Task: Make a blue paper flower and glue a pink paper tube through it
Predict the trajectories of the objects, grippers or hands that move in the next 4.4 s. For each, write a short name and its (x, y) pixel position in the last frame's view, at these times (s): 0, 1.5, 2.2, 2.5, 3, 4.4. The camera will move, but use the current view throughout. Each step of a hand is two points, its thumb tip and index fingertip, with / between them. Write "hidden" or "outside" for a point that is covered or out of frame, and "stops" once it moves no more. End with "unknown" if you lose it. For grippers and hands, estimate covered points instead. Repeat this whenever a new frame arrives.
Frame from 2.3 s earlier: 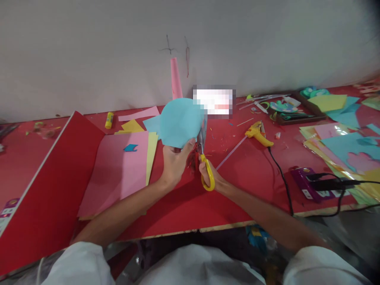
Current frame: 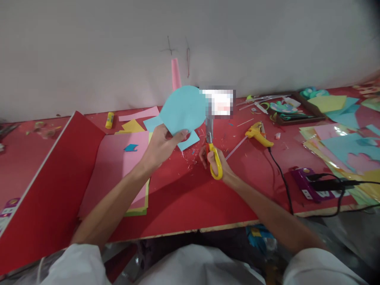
blue paper flower cutout: (183, 110) (175, 105) (183, 113) (179, 110) stops
left hand: (192, 132)/(182, 136) (182, 129)/(177, 117) (192, 135)/(186, 130) (188, 130)/(183, 126) (190, 132)/(184, 130) (189, 132)/(181, 137)

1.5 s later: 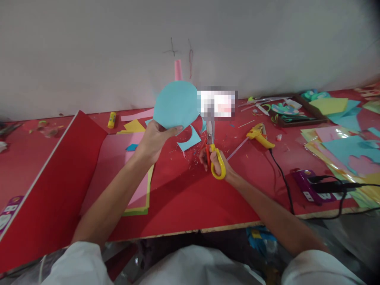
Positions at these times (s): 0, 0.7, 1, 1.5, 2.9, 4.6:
blue paper flower cutout: (178, 105) (186, 114) (182, 110) (184, 112) (183, 112) (187, 116)
left hand: (185, 129)/(180, 118) (194, 135)/(188, 131) (191, 130)/(185, 126) (193, 132)/(186, 130) (191, 133)/(183, 137) (187, 135)/(173, 140)

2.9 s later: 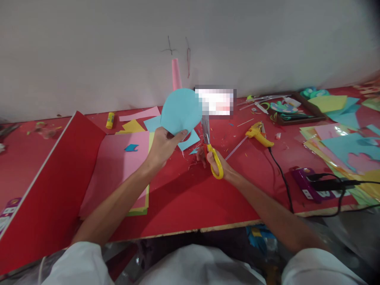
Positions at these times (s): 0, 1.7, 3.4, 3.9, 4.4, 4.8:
blue paper flower cutout: (181, 112) (185, 115) (181, 120) (179, 123) (175, 117) (177, 120)
left hand: (190, 132)/(181, 137) (186, 134)/(171, 140) (176, 130)/(160, 137) (173, 132)/(156, 139) (171, 131)/(156, 136) (174, 126)/(156, 133)
right hand: (209, 153)/(199, 157) (207, 149)/(207, 156) (203, 149)/(207, 155) (201, 151)/(207, 156) (207, 147)/(208, 154) (208, 149)/(207, 157)

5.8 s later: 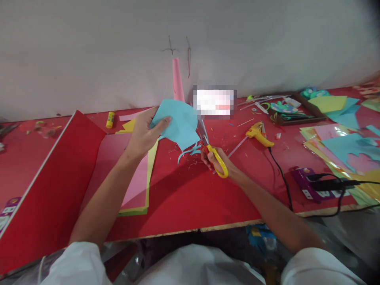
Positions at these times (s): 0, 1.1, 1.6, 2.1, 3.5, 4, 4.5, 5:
blue paper flower cutout: (176, 120) (175, 124) hidden hidden (182, 114) (186, 117) (186, 119) (183, 116)
right hand: (209, 152)/(205, 160) (207, 154)/(205, 161) (207, 153)/(207, 162) (201, 153)/(210, 160) (209, 151)/(205, 157) (209, 150)/(206, 157) (207, 149)/(209, 157) (203, 148)/(210, 157)

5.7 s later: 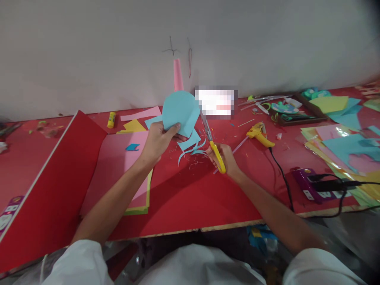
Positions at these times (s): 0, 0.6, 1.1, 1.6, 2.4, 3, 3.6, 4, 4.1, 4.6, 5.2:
scissors with yellow and red handles: (211, 142) (206, 144) (203, 147) (205, 146) stops
left hand: (185, 122)/(182, 131) (185, 124)/(177, 125) (184, 124)/(174, 123) (182, 124)/(177, 118) (175, 115)/(166, 121) unknown
right hand: (204, 147)/(210, 156) (198, 149)/(210, 154) (195, 152)/(208, 156) unknown

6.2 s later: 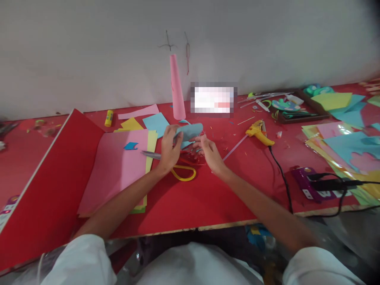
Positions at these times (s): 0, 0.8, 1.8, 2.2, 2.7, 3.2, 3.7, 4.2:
blue paper flower cutout: (189, 131) (189, 139) (192, 136) (193, 137) (196, 128) (198, 132) (201, 131) (190, 132)
left hand: (182, 132)/(183, 133) (189, 142)/(187, 144) (196, 149)/(187, 152) (192, 146)/(192, 150) (177, 130)/(172, 139) (183, 134)/(173, 122) (173, 130)/(181, 141) (182, 137)/(177, 124)
right hand: (199, 135)/(189, 144) (196, 141)/(195, 144) (198, 139)/(193, 136) (193, 145)/(192, 133) (210, 131)/(212, 127) (212, 128)/(214, 130) (232, 121)/(221, 127) (226, 121)/(216, 118)

